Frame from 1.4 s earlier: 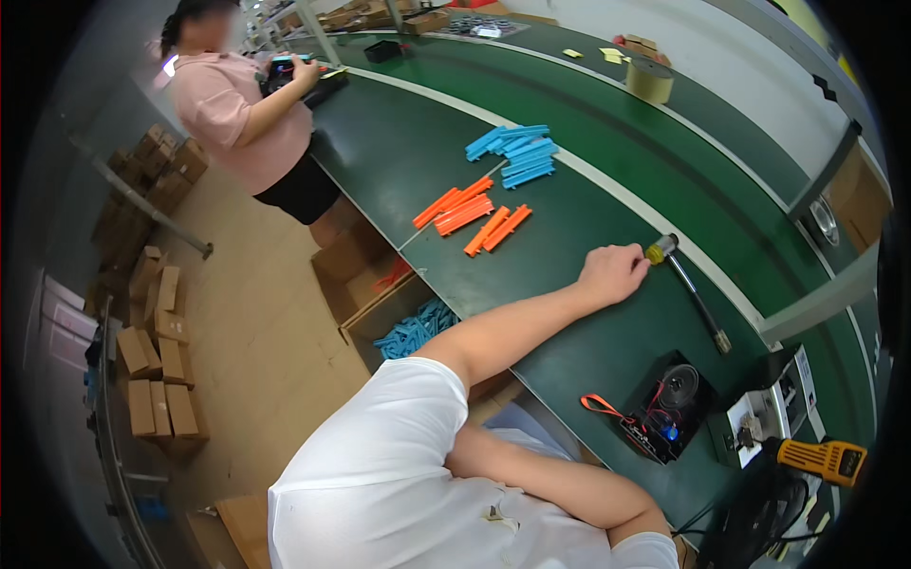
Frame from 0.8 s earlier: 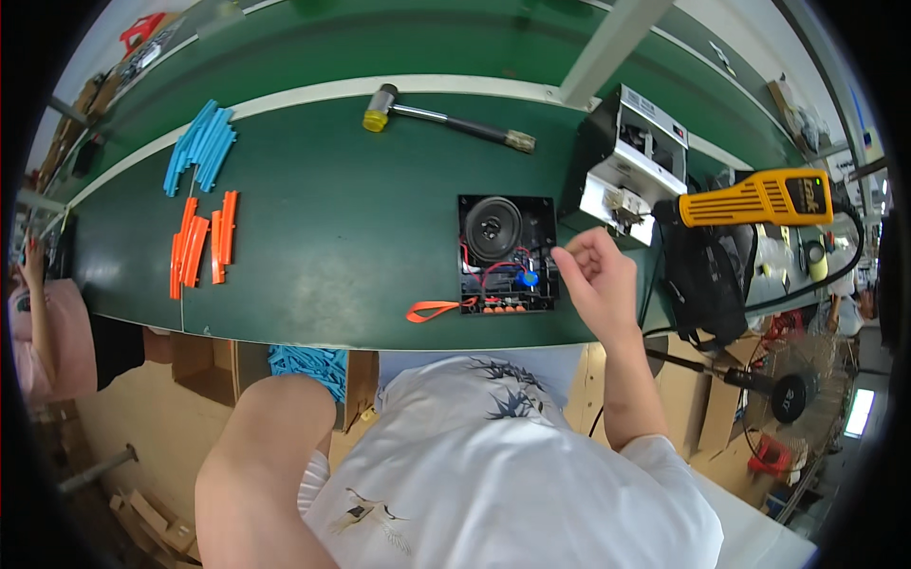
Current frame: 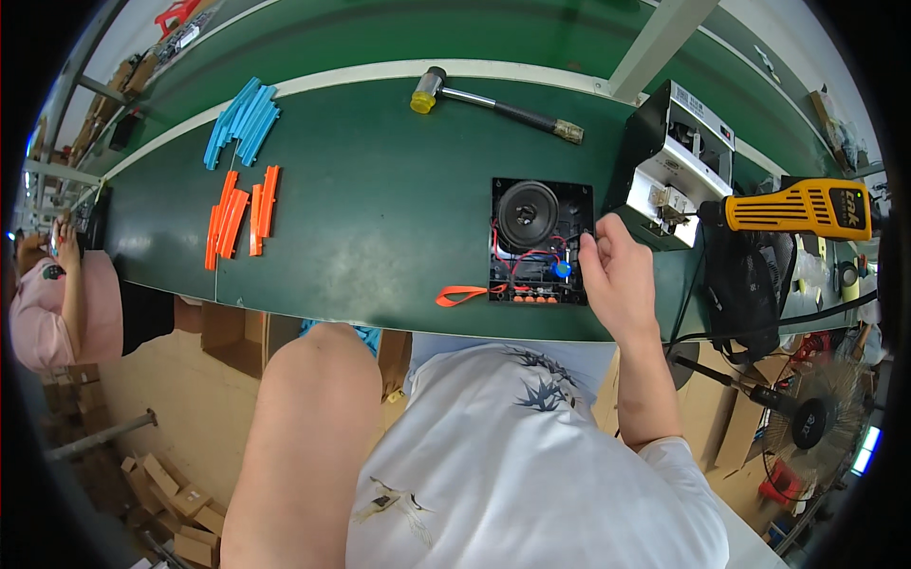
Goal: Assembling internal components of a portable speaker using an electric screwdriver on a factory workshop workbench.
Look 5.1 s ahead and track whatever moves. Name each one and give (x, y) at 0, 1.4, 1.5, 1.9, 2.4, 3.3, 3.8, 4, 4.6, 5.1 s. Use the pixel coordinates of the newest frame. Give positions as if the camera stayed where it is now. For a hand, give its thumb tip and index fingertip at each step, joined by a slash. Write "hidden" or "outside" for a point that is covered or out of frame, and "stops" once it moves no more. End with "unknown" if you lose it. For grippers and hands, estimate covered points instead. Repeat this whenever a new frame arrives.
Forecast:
yellow electric screwdriver: (791, 209) (791, 209) (791, 209) (779, 213) (795, 314) (665, 285) (664, 286) (670, 289) (647, 277) (650, 281)
left hand: outside (291, 532)/(292, 488) (453, 343)/(435, 295) (485, 318)/(505, 183) (516, 288)/(535, 179) unknown
right hand: (586, 240)/(598, 245) (583, 237)/(589, 252) (661, 262)/(675, 262) (779, 191)/(770, 156) (836, 360)/(821, 256) (737, 380)/(643, 172) (745, 364)/(637, 173) (734, 395)/(648, 188) (694, 420)/(598, 222) (703, 383)/(583, 233)

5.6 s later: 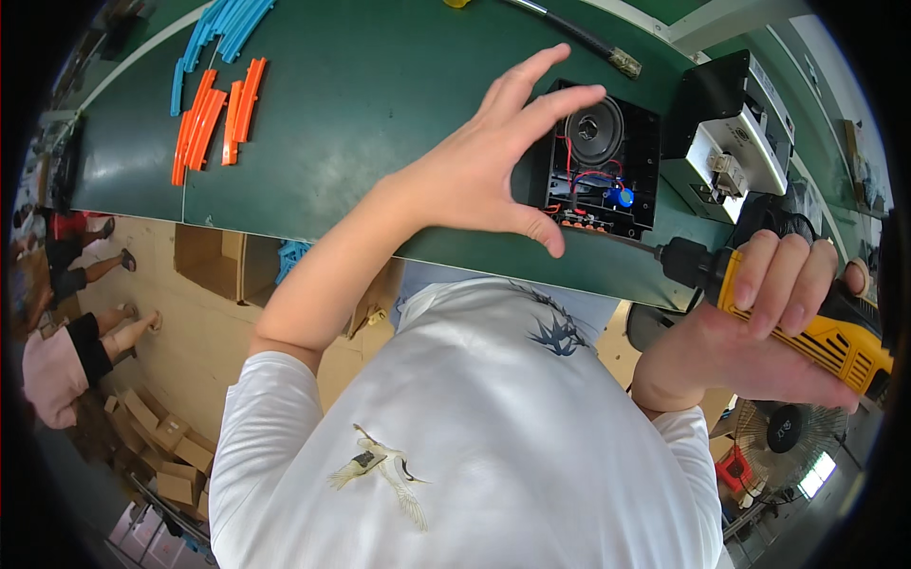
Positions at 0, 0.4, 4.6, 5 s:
yellow electric screwdriver: (797, 316) (808, 349) hidden hidden
left hand: (556, 243)/(596, 101) (592, 314)/(569, 293) (406, 135)/(393, 142) (412, 141)/(395, 148)
right hand: (845, 430)/(853, 275) (848, 426)/(863, 336) unknown

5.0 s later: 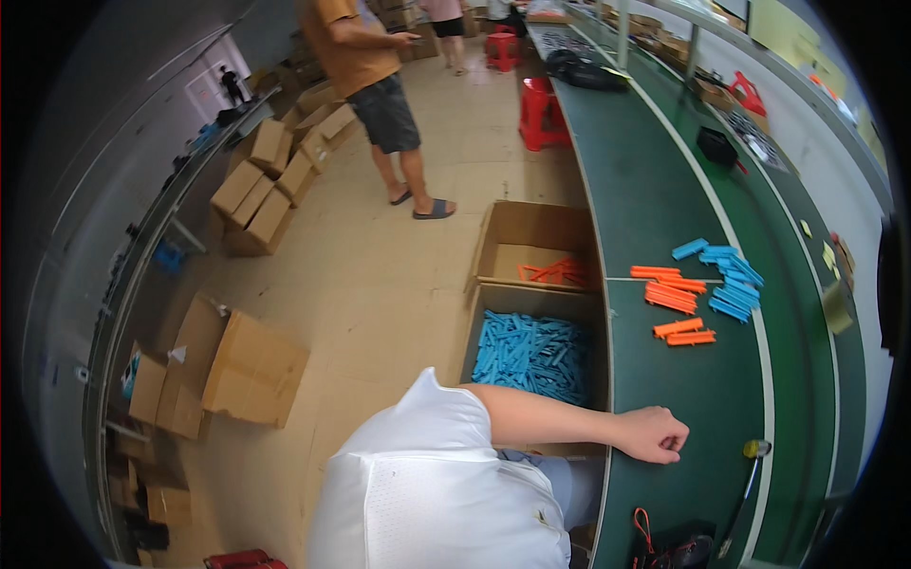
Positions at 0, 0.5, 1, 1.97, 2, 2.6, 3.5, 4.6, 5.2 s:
black speaker housing with orange strap: (678, 551) (678, 551) (678, 551) (678, 551) (678, 551) (679, 562) (739, 401) (739, 383) (739, 383)
left hand: (672, 460)/(667, 450) (683, 455)/(675, 447) (723, 489)/(710, 480) (718, 490)/(706, 488) (722, 481)/(710, 479) (631, 550)/(709, 542) (688, 376)/(680, 376) (691, 391)/(671, 393) (694, 384)/(668, 384)

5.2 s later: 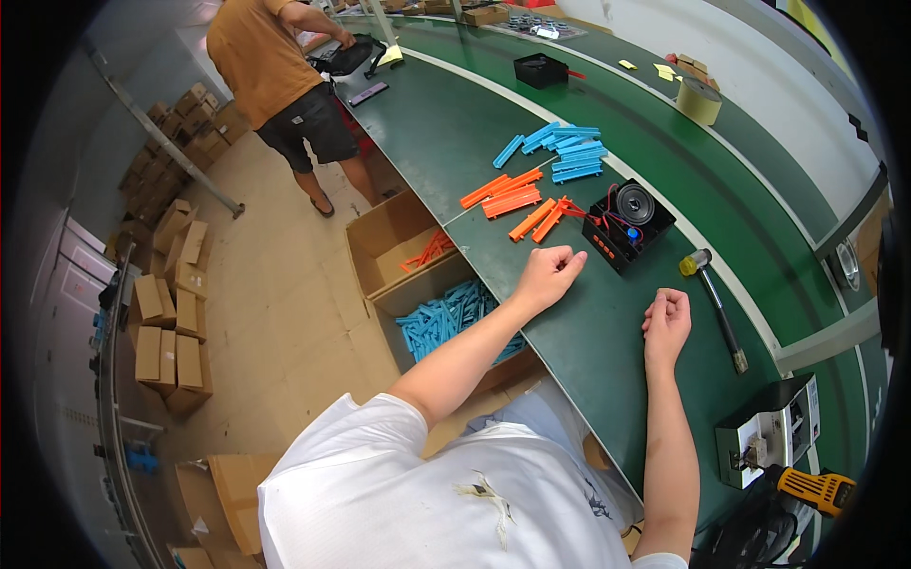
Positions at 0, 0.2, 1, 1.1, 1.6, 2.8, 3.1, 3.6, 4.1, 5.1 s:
black speaker housing with orange strap: (541, 70) (541, 70) (541, 70) (557, 67) (564, 68) (667, 408) (703, 406) stops
left hand: (583, 254)/(560, 271) (582, 255)/(559, 273) (551, 101)/(541, 92) (543, 93)/(533, 79) (544, 85)/(540, 74) (614, 439)/(684, 363) (660, 419)/(727, 303) (400, 214)/(483, 66) (508, 284)/(567, 134) (659, 390)/(713, 331)
right hand: (661, 290)/(657, 294) (659, 293)/(656, 296) (651, 318)/(650, 318) (647, 319)/(647, 318) (643, 325)/(644, 323) (679, 434)/(691, 425) (747, 465)/(794, 445) unknown

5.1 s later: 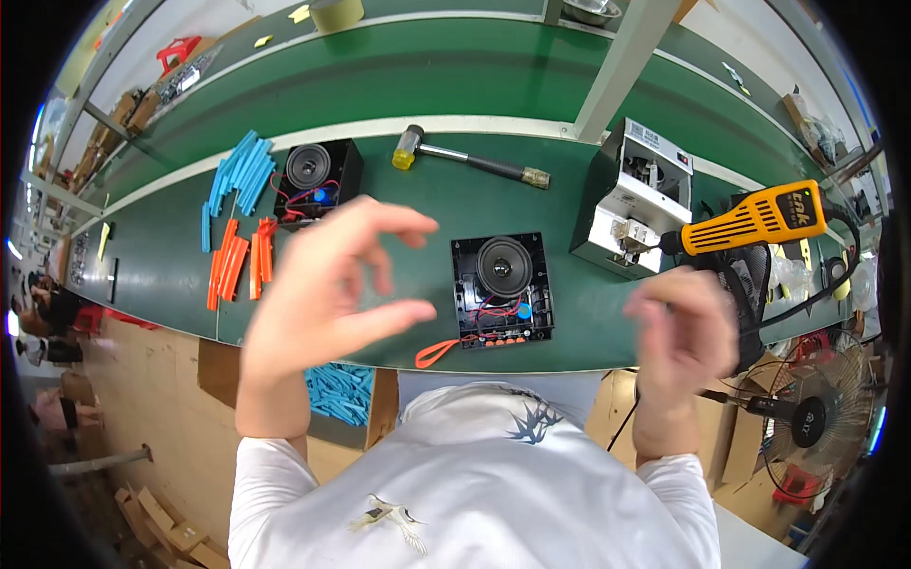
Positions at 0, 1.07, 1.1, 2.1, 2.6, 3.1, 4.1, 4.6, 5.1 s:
black speaker housing with orange strap: (503, 289) (533, 271) (532, 272) (521, 289) (509, 285) (513, 284) stops
yellow electric screwdriver: (749, 220) (750, 298) (748, 298) (729, 227) stops
orange plastic strip: (266, 250) (266, 250) (266, 250) (266, 250) (266, 250) (266, 250) (266, 250) (266, 250) (414, 332)
left hand: (423, 331)/(421, 222) (502, 329)/(519, 235) (502, 329)/(519, 235) (491, 354)/(493, 243) (486, 348)/(485, 243) (487, 349)/(487, 241) (264, 230)/(258, 227) (249, 253)/(246, 261) (432, 362)/(427, 344)
right hand: (662, 314)/(681, 308) (818, 333)/(778, 227) (817, 335)/(775, 230) (741, 303)/(731, 264) (559, 292)/(573, 257) (563, 291)/(570, 259) (546, 336)/(543, 323) (547, 324)/(545, 315) (497, 384)/(516, 333)

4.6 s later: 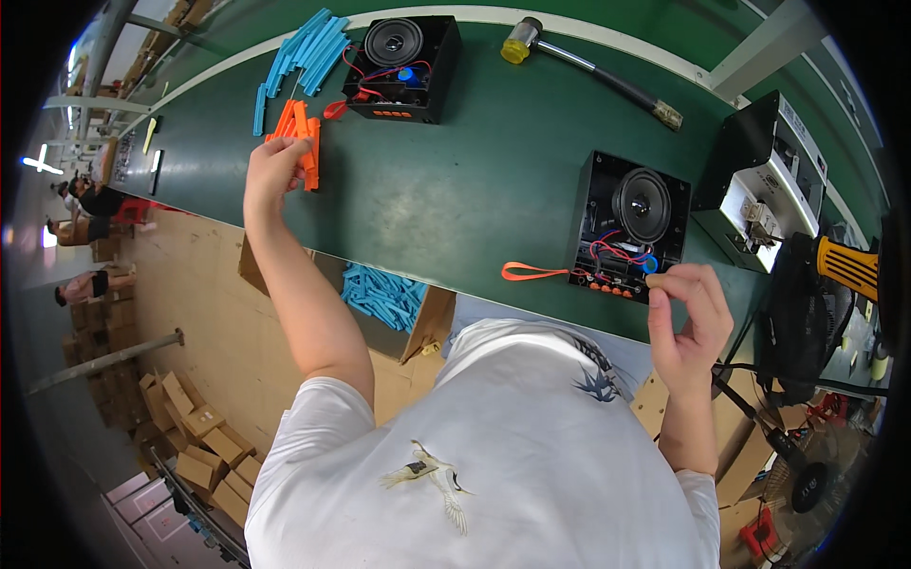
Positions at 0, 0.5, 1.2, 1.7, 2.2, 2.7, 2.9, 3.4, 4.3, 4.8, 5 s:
black speaker housing with orange strap: (631, 228) (631, 228) (631, 228) (631, 228) (631, 228) (631, 228) (631, 228) (632, 231) (645, 203) (632, 213) (628, 253)
orange plastic strip: (313, 152) (504, 267) (605, 313) (604, 305) (601, 322) (604, 316) (604, 310) (612, 314) (658, 226) (626, 281) (612, 321)
left hand: (312, 141)/(307, 149) (523, 305)/(521, 282) (563, 316)/(562, 290) (560, 307)/(564, 280) (561, 305)/(573, 294) (557, 305)/(567, 297) (560, 300)/(566, 294) (568, 295)/(562, 291) (614, 268)/(632, 125) (582, 288)/(619, 170) (586, 305)/(624, 234)
right hand: (654, 291)/(656, 281) (587, 347)/(629, 297) (647, 328)/(657, 306) (650, 328)/(654, 294) (643, 341)/(645, 326) (647, 332)/(650, 319) (648, 326)/(652, 310) (644, 318)/(649, 304) (639, 294)/(675, 228) (620, 313)/(672, 256) (633, 285)/(693, 219)

